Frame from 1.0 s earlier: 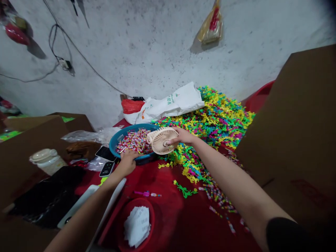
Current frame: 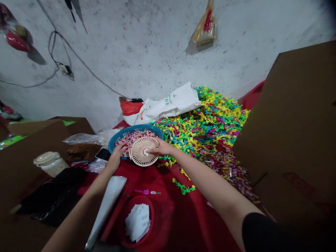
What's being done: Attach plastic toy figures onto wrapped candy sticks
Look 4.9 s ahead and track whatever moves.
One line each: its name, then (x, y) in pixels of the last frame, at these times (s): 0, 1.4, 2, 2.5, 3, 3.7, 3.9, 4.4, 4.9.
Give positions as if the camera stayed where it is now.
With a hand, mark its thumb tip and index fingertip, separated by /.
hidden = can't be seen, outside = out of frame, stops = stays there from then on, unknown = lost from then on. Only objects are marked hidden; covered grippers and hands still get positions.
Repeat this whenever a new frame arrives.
cream portable fan: (144, 151) (146, 154) (144, 148) (138, 148) (139, 152) (139, 151) stops
left hand: (126, 150)/(129, 145) (141, 159)/(137, 147) (139, 149)/(134, 140) (146, 156)/(143, 152) (152, 160)/(150, 157) (147, 161)/(146, 159) (144, 162)/(143, 161) (176, 177)/(173, 172) (190, 194)/(189, 192)
right hand: (146, 153)/(145, 143) (148, 159)/(155, 139) (148, 152)/(155, 139) (133, 141)/(131, 132) (133, 139)/(140, 142) (141, 137)/(142, 140) (153, 134)/(151, 138) (206, 211)/(204, 212) (226, 211)/(223, 211)

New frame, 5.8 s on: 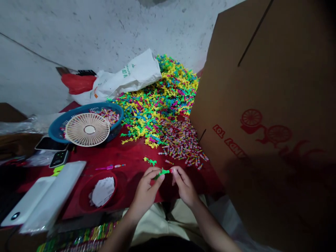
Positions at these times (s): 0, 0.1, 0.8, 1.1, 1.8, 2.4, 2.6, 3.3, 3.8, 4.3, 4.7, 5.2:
green plastic toy figure: (163, 173) (165, 175) (175, 188) (172, 186) (179, 197) (199, 218) (200, 220) (164, 184) (152, 189) (154, 197) (128, 157) (113, 163)
wrapped candy stick: (172, 171) (173, 172) (185, 192) (186, 190) (210, 195) (220, 231) (221, 237) (193, 170) (181, 187) (183, 191) (145, 159) (129, 162)
left hand: (165, 177)/(162, 176) (165, 179)/(163, 177) (163, 187)/(173, 190) (164, 186)/(171, 187) (175, 200)/(180, 196) (176, 218)/(196, 215) (176, 220)/(199, 219) (175, 190)/(174, 188) (163, 192)/(157, 187) (165, 198)/(160, 193) (133, 157)/(125, 156) (110, 158)/(102, 153)
right hand: (175, 169)/(169, 172) (176, 171)/(170, 173) (177, 189)/(171, 188) (174, 187)/(170, 187) (192, 200)/(189, 192) (203, 217)/(192, 211) (201, 218)/(193, 213) (193, 174)/(184, 172) (182, 186)/(180, 190) (180, 192)/(180, 196) (180, 163)/(178, 164) (172, 168)/(168, 161)

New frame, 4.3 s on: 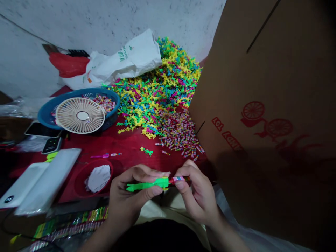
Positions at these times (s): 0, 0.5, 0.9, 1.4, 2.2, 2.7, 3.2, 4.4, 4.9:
green plastic toy figure: (149, 185) (123, 146) (108, 152) (92, 158) stops
green plastic toy figure: (148, 151) (148, 151) (148, 151) (148, 151) (129, 178) (130, 187) (129, 196) (96, 150) (97, 146)
wrapped candy stick: (178, 180) (141, 149) (124, 151) (108, 153) stops
wrapped candy stick: (166, 153) (166, 153) (166, 153) (170, 160) (156, 173) (159, 180) (164, 185) (109, 153) (110, 148)
left hand: (160, 186)/(155, 182) (129, 146)/(120, 145) (105, 147)/(96, 142) (142, 153)/(148, 150) (147, 176)/(145, 172) (149, 184)/(147, 182) (149, 195)/(149, 191) (101, 152)/(91, 150) (82, 192)/(77, 190)
right hand: (175, 181)/(175, 185) (176, 154)/(174, 154) (168, 159)/(165, 152) (169, 157)/(169, 160) (158, 174)/(155, 173) (158, 181)/(155, 181) (161, 188)/(158, 190) (158, 168)/(159, 165) (158, 170)/(160, 167)

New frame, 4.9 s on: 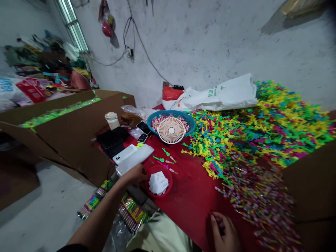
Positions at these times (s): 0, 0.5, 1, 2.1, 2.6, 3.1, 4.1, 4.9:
cream portable fan: (172, 130) (172, 130) (172, 130) (188, 165) (206, 199) (203, 204) (183, 145) (183, 145)
red basket of white labels: (158, 182) (141, 149) (143, 145) stops
left hand: (146, 179)/(145, 175) (136, 146)/(134, 147) (164, 139)/(162, 141) (179, 159)/(184, 153) (195, 194)/(198, 185) (199, 197)/(199, 181) (188, 141)/(187, 132) (188, 138)/(186, 132)
right hand: (212, 218)/(212, 215) (214, 217)/(212, 215) (215, 215)/(211, 215) (225, 204)/(217, 189) (219, 211)/(203, 206) (221, 215)/(215, 206) (210, 211)/(205, 203) (212, 210)/(205, 205)

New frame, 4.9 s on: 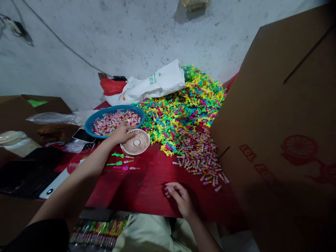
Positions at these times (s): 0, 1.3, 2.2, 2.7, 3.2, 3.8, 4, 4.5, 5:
yellow plastic toy figure: hidden hidden hidden hidden hidden (167, 153) (163, 164) (174, 178) (193, 201)
wrapped candy stick: hidden hidden hidden hidden (176, 163) (178, 166) (178, 171) (188, 190) (208, 201)
left hand: (137, 134)/(136, 129) (135, 144)/(129, 143) (132, 144)/(127, 145) (132, 145)/(122, 142) (167, 159)/(171, 154) (168, 160)/(169, 158) (164, 167)/(164, 163) (182, 187)/(178, 182) (187, 209)/(187, 203)
right hand: (169, 188)/(166, 186) (172, 184)/(169, 184) (173, 185)/(169, 185) (175, 184)/(172, 181) (176, 171)/(177, 162) (180, 170)/(180, 171) (179, 171)/(179, 173) (192, 194)/(187, 189) (210, 201)/(206, 198)

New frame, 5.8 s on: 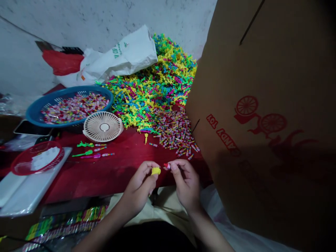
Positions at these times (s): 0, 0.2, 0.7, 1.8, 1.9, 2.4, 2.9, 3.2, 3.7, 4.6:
yellow plastic toy figure: (156, 171) (153, 177) (155, 185) (157, 187) (155, 187) (107, 171) (79, 162) stops
wrapped candy stick: (168, 166) (165, 175) (168, 183) (166, 183) (165, 182) (129, 168) (96, 155) stops
yellow plastic toy figure: (146, 137) (146, 137) (146, 137) (146, 137) (146, 137) (146, 137) (146, 137) (146, 136) (145, 157) (167, 184)
wrapped candy stick: hidden hidden hidden hidden hidden hidden (186, 158) (187, 159) (182, 162) (179, 179)
left hand: (159, 171)/(158, 169) (159, 179)/(163, 180) (158, 189)/(167, 180) (159, 182)/(164, 188) (159, 180)/(162, 188) (96, 152)/(96, 151) (121, 148)/(119, 144) (148, 139)/(147, 139) (153, 164)/(148, 163) (164, 185)/(168, 185)
right hand: (172, 165)/(168, 167) (172, 172)/(166, 174) (175, 182)/(170, 184) (170, 182)/(163, 187) (168, 180)/(162, 184) (181, 158)/(183, 154) (183, 158)/(184, 154) (185, 160)/(184, 157) (179, 160)/(180, 162) (181, 177)/(175, 179)

